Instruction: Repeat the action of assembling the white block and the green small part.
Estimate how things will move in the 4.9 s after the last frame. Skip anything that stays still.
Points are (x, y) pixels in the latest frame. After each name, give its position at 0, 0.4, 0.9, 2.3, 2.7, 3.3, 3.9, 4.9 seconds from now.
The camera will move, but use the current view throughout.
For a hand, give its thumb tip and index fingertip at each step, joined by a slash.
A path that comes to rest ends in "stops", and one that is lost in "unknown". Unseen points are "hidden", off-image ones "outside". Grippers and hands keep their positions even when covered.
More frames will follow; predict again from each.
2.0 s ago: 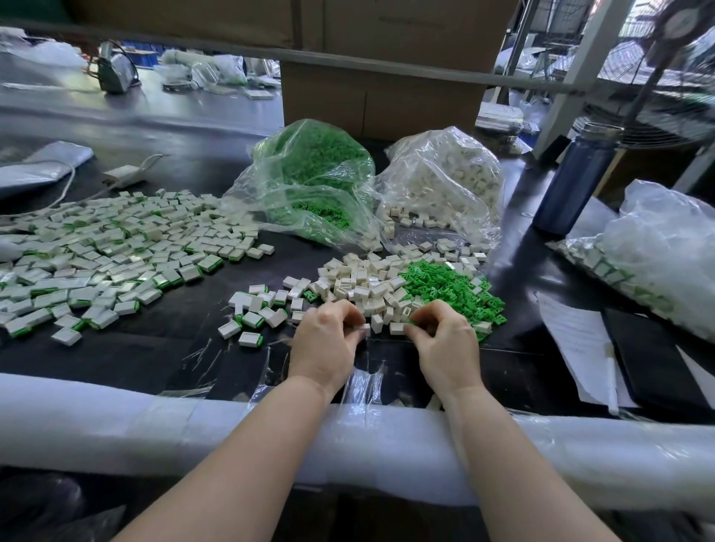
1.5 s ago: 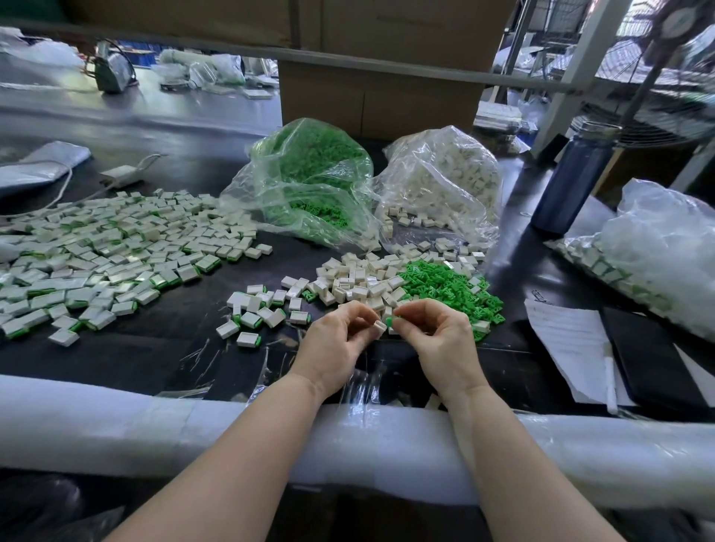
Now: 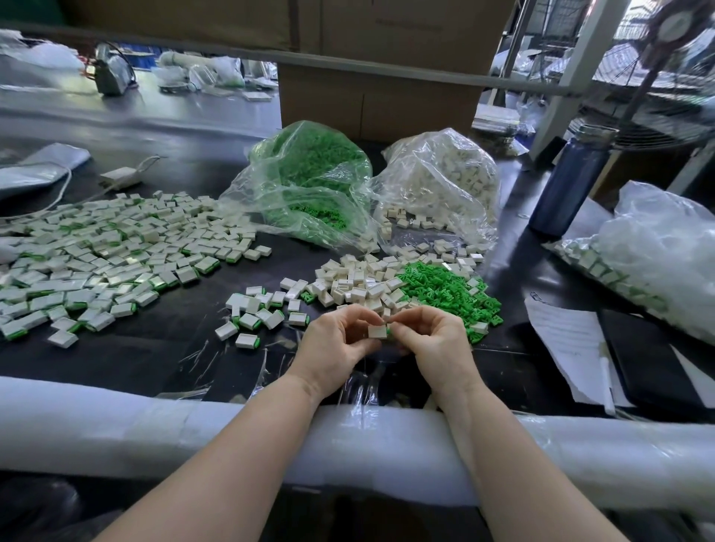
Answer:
white plastic block: (378, 332) (377, 329) (377, 339) (380, 337) (374, 333) (378, 339) (379, 329) (362, 335)
left hand: (382, 341)/(386, 325) (376, 323)/(383, 332) (379, 332)/(380, 342) (380, 330)/(384, 339) (383, 340)/(381, 327) (377, 332)/(381, 335) (383, 329)/(391, 322) (383, 337)/(392, 327)
right hand: (389, 326)/(387, 325) (384, 325)/(385, 332) (381, 334)/(385, 344) (381, 333)/(384, 341) (384, 328)/(383, 326) (381, 332)/(384, 341) (380, 327)/(385, 331) (372, 324)/(368, 335)

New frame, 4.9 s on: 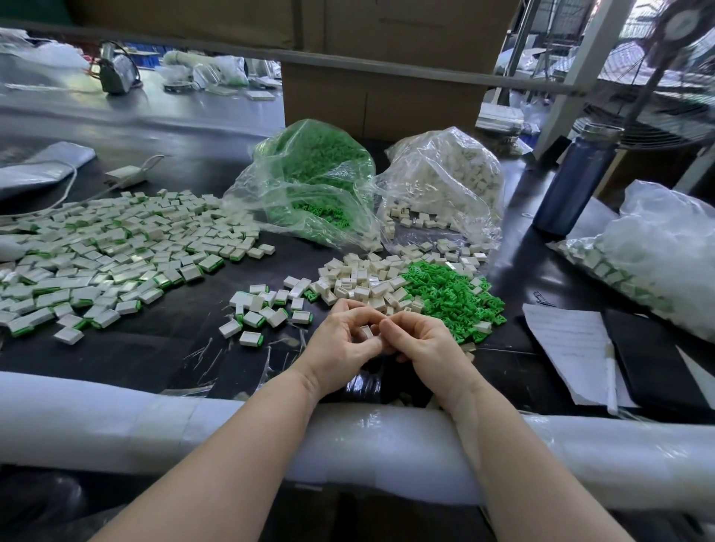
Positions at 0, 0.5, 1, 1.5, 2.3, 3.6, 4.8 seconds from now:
white plastic block: (365, 333) (368, 334) hidden hidden hidden (383, 327) hidden
left hand: (386, 336)/(395, 326) (388, 341)/(395, 335) (389, 346)/(396, 341) (388, 342)/(394, 336) (389, 346)/(395, 340) (387, 327)/(389, 320) (315, 308)/(314, 301)
right hand: (375, 323)/(372, 333) (377, 326)/(371, 335) (381, 331)/(374, 340) (379, 327)/(371, 335) (381, 332)/(375, 341) (389, 312)/(380, 314) (423, 318)/(422, 321)

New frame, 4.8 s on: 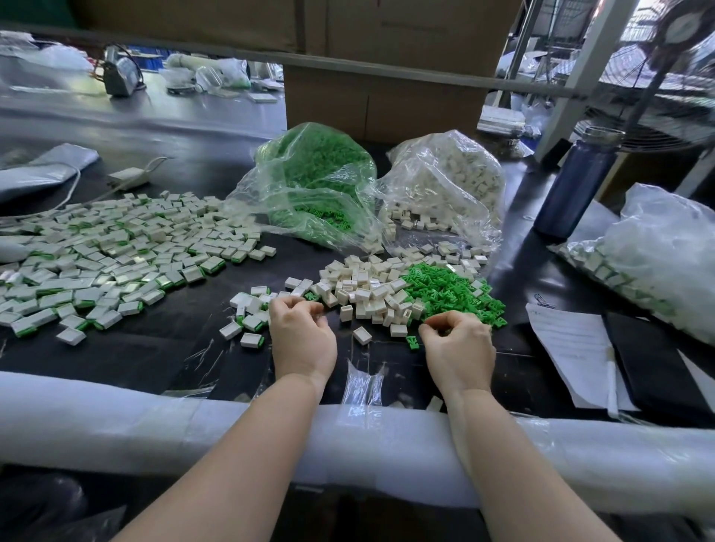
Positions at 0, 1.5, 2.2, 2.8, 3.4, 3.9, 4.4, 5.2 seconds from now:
white plastic block: (362, 335) (382, 328) (382, 336) (382, 347) (384, 343) (383, 331) (384, 340) (384, 329)
small green part: hidden (392, 325) (387, 335) (386, 346) (387, 337) (388, 329) (387, 338) (388, 327)
left hand: (316, 310)/(315, 303) (382, 330)/(386, 322) (382, 332)/(388, 330) (382, 342)/(388, 342) (387, 341)/(390, 336) (382, 327)/(386, 332) (384, 337)/(391, 345) (383, 327)/(386, 328)
right hand: (424, 320)/(423, 323) (395, 323)/(395, 316) (389, 336)/(388, 325) (384, 348)/(388, 340) (384, 341)/(390, 333) (389, 327)/(390, 332) (385, 335)/(387, 344) (388, 326)/(388, 329)

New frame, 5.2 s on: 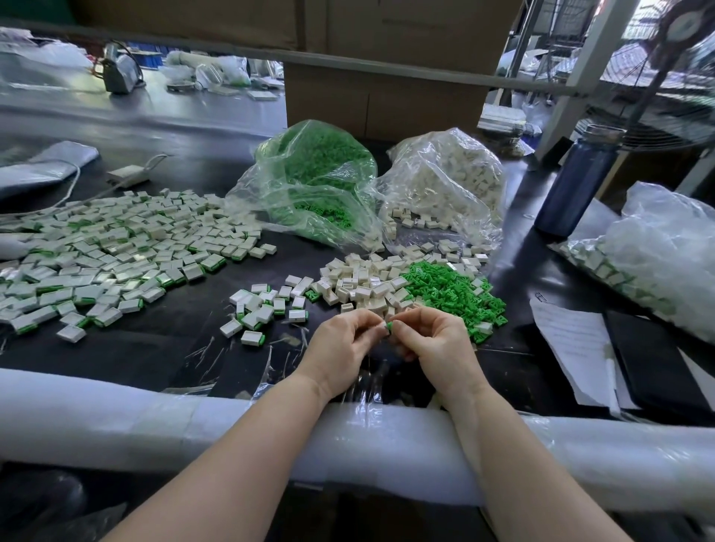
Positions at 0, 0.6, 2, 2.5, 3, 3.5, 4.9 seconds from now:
left hand: (384, 325)/(387, 327) (386, 336)/(390, 344) (389, 337)/(402, 328) (388, 341)/(398, 338) (389, 344)/(399, 339) (389, 345)/(402, 339) (382, 330)/(381, 324)
right hand: (389, 324)/(389, 327) (383, 332)/(385, 339) (379, 326)/(373, 329) (380, 325)/(372, 337) (380, 326)/(372, 338) (380, 329)/(371, 339) (382, 330)/(382, 327)

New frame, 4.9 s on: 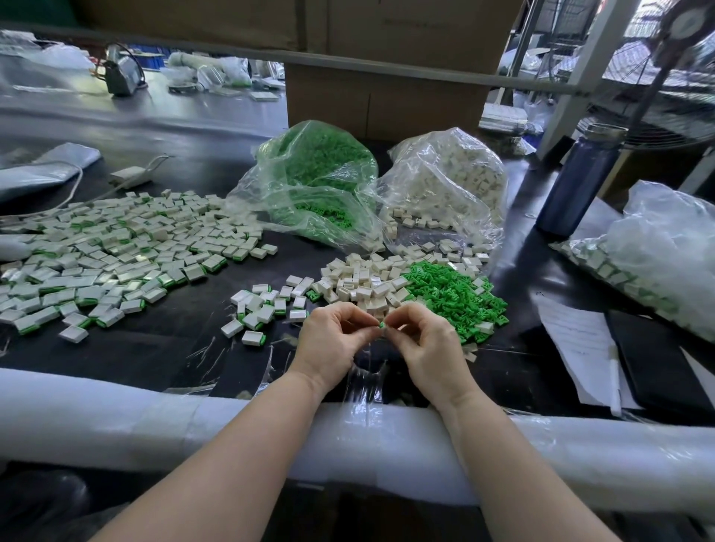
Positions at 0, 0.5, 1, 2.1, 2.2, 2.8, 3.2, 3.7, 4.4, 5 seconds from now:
small green part: (313, 295) (313, 295) (313, 295) hidden hidden hidden (381, 330) (391, 324) stops
white plastic block: hidden hidden hidden hidden hidden hidden hidden (351, 319) (377, 322) (381, 330)
left hand: (383, 330)/(381, 324) (376, 320)/(377, 321) (378, 322)/(381, 314) (343, 311)/(314, 292) (342, 311)/(318, 300) (343, 315)/(340, 307) (375, 326)/(383, 319) (354, 319)/(354, 304) (381, 324)/(382, 315) (381, 328)/(385, 320)
right hand: (383, 330)/(382, 327) (382, 328)/(381, 326) (380, 326)/(379, 324) (398, 320)/(397, 319) (398, 321)/(398, 319) (397, 323)/(395, 322) (383, 333)/(381, 329) (396, 326)/(394, 322) (394, 321)/(387, 317) (388, 325)/(384, 325)

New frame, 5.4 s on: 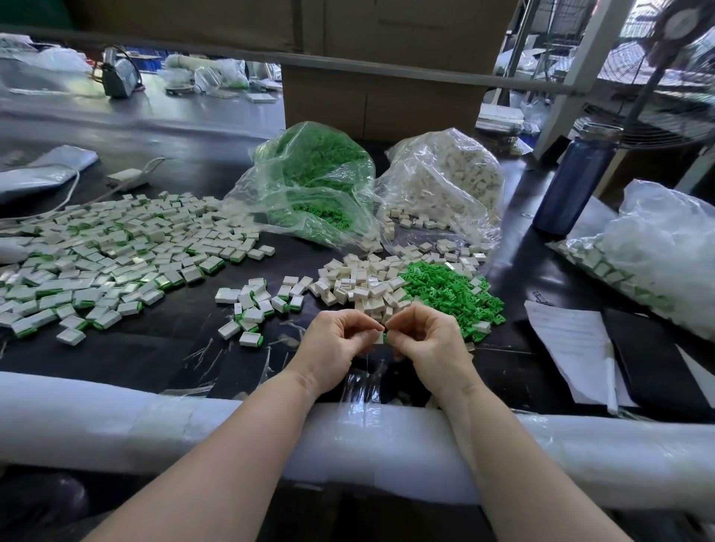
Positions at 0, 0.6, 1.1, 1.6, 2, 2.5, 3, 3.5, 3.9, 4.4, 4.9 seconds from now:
small green part: (384, 338) (383, 344) (384, 346) (382, 332) (382, 338) (382, 336) (386, 329) (389, 322) (384, 332) (382, 339) (386, 329)
white plastic block: (379, 339) (380, 346) (380, 348) (378, 333) (377, 340) (378, 337) (379, 341) (383, 325) (378, 333) (378, 340) (376, 328)
right hand: (385, 336)/(386, 330) (382, 345)/(385, 337) (382, 347)/(386, 339) (382, 323)/(382, 339) (379, 332)/(383, 348) (381, 330)/(386, 346) (378, 332)/(383, 347) (391, 319)/(390, 326) (384, 326)/(384, 336) (383, 332)/(385, 343) (388, 323)/(385, 324)

